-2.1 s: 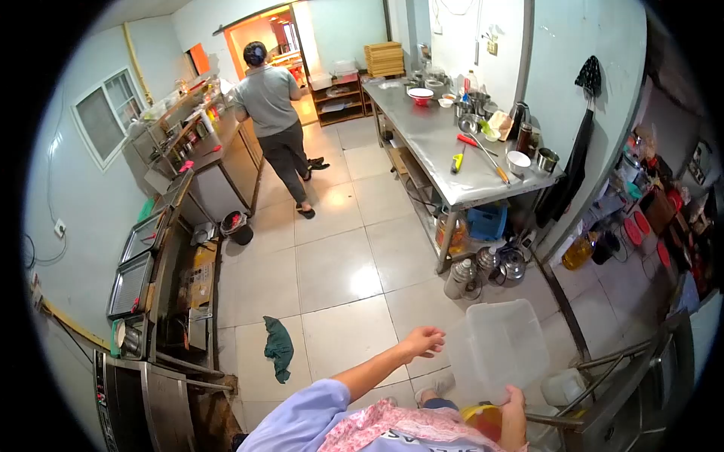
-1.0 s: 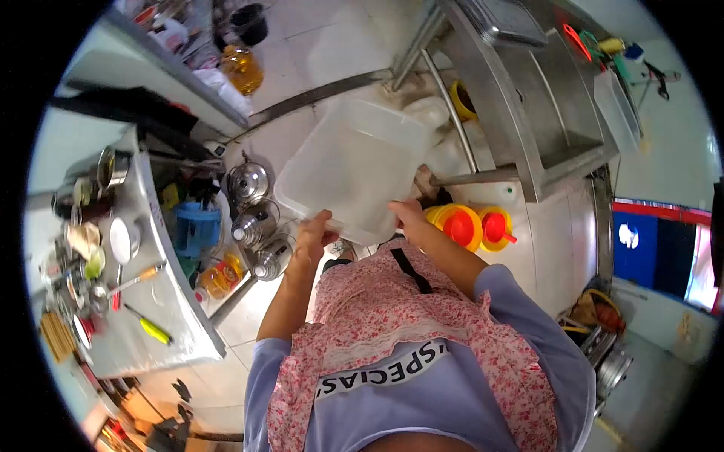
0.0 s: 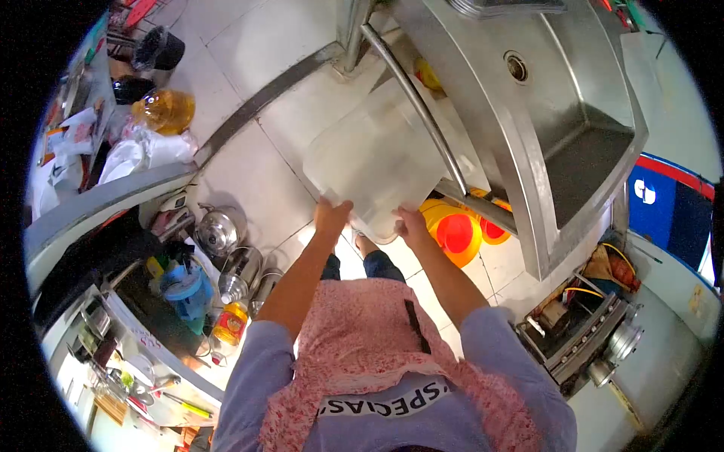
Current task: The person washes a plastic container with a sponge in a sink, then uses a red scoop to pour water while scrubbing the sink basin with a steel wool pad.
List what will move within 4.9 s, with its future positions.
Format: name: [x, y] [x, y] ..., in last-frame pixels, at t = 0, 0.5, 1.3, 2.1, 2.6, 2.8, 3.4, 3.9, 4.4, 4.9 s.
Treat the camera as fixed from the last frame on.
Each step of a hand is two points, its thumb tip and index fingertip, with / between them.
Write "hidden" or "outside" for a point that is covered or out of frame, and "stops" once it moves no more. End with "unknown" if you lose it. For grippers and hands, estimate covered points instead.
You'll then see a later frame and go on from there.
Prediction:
translucent plastic lid: [377, 162] [380, 156] [427, 133] [439, 150] [439, 150] hidden hidden hidden hidden hidden
left hand: [348, 208]/[338, 199] [351, 199]/[348, 192] [416, 161]/[401, 143] [257, 286]/[261, 289] [321, 251]/[321, 256] [362, 270]/[360, 274] [424, 313]/[419, 315] [507, 282]/[503, 282] [556, 268]/[554, 267] [556, 265]/[555, 266]
right hand: [396, 207]/[399, 204] [399, 202]/[406, 194] [434, 174]/[432, 173] [384, 250]/[381, 241] [440, 350]/[442, 342] [429, 363]/[428, 357] [396, 398]/[395, 399] [462, 386]/[460, 383] [505, 364]/[501, 363] [585, 322]/[583, 321]

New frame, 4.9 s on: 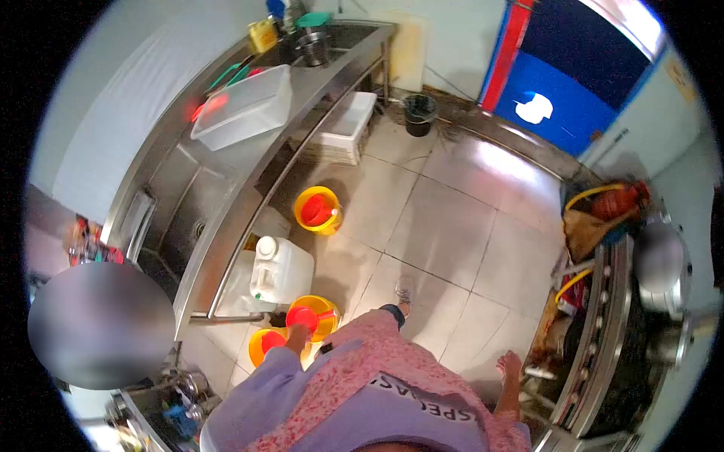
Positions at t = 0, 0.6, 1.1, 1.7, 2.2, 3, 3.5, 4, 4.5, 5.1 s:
clear plastic container: [244, 108] [244, 108] [244, 108] [247, 110] [255, 92] [326, 41] [317, 51] [315, 63] stops
left hand: [311, 328]/[311, 330] [343, 163]/[345, 165] [341, 124]/[340, 124] [243, 117]/[243, 133] [266, 92]/[254, 108] [324, 38]/[319, 45] [315, 48]/[308, 56] [318, 47]/[316, 52] [320, 51]/[319, 55] [316, 56]/[315, 61]
right hand: [509, 352]/[504, 354] [505, 245]/[503, 248] [507, 146]/[505, 148] [461, 103]/[461, 105] [385, 51]/[383, 53] [350, 23]/[347, 24] [337, 36]/[335, 36] [341, 58]/[339, 57] [344, 58]/[341, 58] [317, 37]/[316, 38]

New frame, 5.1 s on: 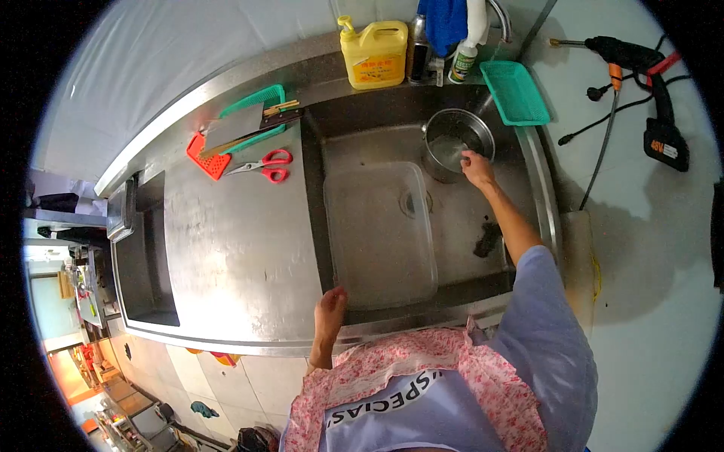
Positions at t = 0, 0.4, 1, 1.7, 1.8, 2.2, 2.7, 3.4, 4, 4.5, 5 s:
left hand: [344, 295]/[341, 289] [342, 294]/[341, 288] [338, 306]/[339, 299] [302, 349]/[307, 338] [297, 355]/[301, 345] [290, 366]/[293, 355] [282, 383]/[285, 375] [286, 403]/[289, 398] [294, 384]/[296, 380] [296, 360]/[298, 357] [311, 385]/[312, 382]
right hand: [463, 161]/[465, 154] [455, 166]/[455, 159] [449, 249]/[446, 237] [422, 253]/[418, 236] [412, 249]/[407, 232] [383, 264]/[373, 248] [326, 296]/[318, 286] [260, 279]/[261, 274] [378, 351]/[381, 349] [501, 355]/[501, 355] [495, 351]/[496, 350]

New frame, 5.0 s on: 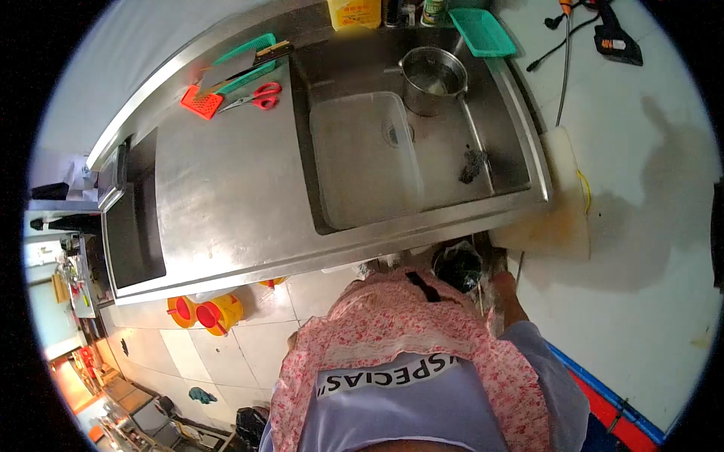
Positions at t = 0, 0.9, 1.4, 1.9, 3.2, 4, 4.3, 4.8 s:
blue cloth: outside outside outside outside [201, 261] [247, 187] [334, 97] outside
left hand: [300, 326]/[302, 325] [294, 333]/[297, 331] [306, 356]/[309, 352] [325, 355]/[327, 351] [192, 275]/[193, 237] [223, 183]/[257, 163] [268, 170]/[294, 158] [251, 276]/[256, 265]
right hand: [492, 282]/[493, 281] [504, 261]/[508, 252] [485, 145]/[487, 132] outside [204, 292]/[174, 299] [279, 223]/[253, 168] [329, 54]/[328, 59] outside

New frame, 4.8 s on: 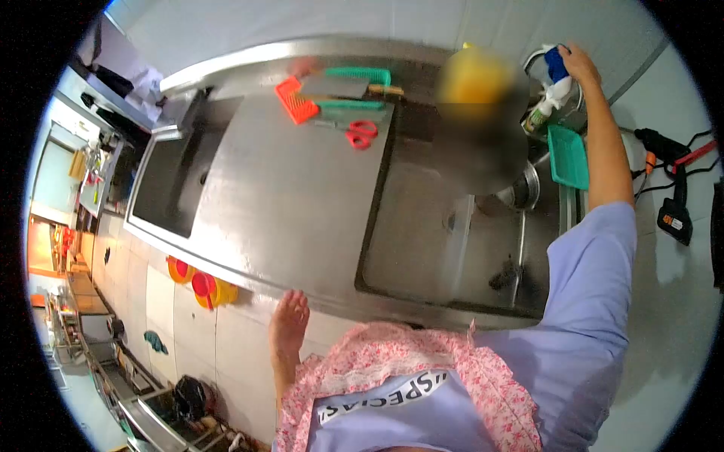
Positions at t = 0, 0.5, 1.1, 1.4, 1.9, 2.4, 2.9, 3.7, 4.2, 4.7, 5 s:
blue cloth: [555, 63] [551, 69] [546, 75] stops
steel wool pad: [503, 275] [503, 275] [494, 285] [434, 269] [280, 224] [238, 208] stops
red plastic scoop: [284, 270] [284, 270] [284, 270] [284, 270] [284, 270] [284, 270] [284, 270] [284, 270] [279, 270] [281, 273] [261, 277]
left hand: [284, 300]/[292, 292] [287, 322]/[291, 311] [287, 361]/[290, 355] [279, 357]/[284, 352] [258, 395]/[261, 389] [259, 410]/[260, 406] [238, 403]/[240, 400] [252, 406]/[256, 408] [259, 404]/[264, 405] [255, 402]/[261, 403] [246, 401]/[252, 402]
right hand: [559, 43]/[575, 38] [501, 226]/[500, 216] [503, 265]/[505, 262] [498, 249]/[502, 241] [275, 234]/[272, 228] [207, 280]/[198, 268] [253, 310]/[252, 306] [282, 289]/[288, 282] [277, 287]/[285, 279] [286, 288]/[288, 285] [268, 299]/[272, 290]

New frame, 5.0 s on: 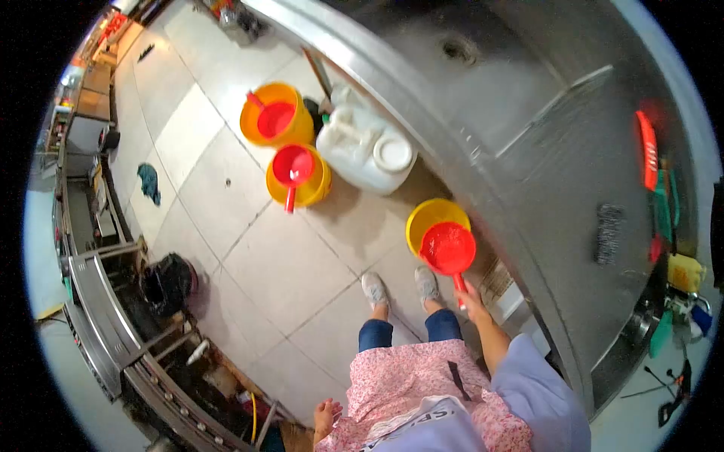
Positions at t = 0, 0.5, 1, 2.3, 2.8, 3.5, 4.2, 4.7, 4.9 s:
steel wool pad: [609, 234] [609, 234] [609, 234] [601, 152] [552, 131] [519, 88] [544, 67] [508, 43] [476, 23]
red plastic scoop: [448, 249] [386, 264] [462, 38] outside [524, 16] [506, 2] outside outside outside
left hand: [328, 399]/[332, 398] [256, 325]/[262, 319] [278, 166]/[297, 162] [472, 13]/[465, 22] [523, 38]/[516, 47] [506, 22]/[499, 30] outside/[407, 0] outside outside
right hand: [455, 292]/[457, 278] [447, 364]/[436, 333] [538, 171]/[512, 152] [604, 163]/[615, 142] [533, 127]/[536, 128] [503, 87]/[510, 85] [532, 72]/[539, 66] [508, 48]/[510, 43] [487, 33]/[486, 23]

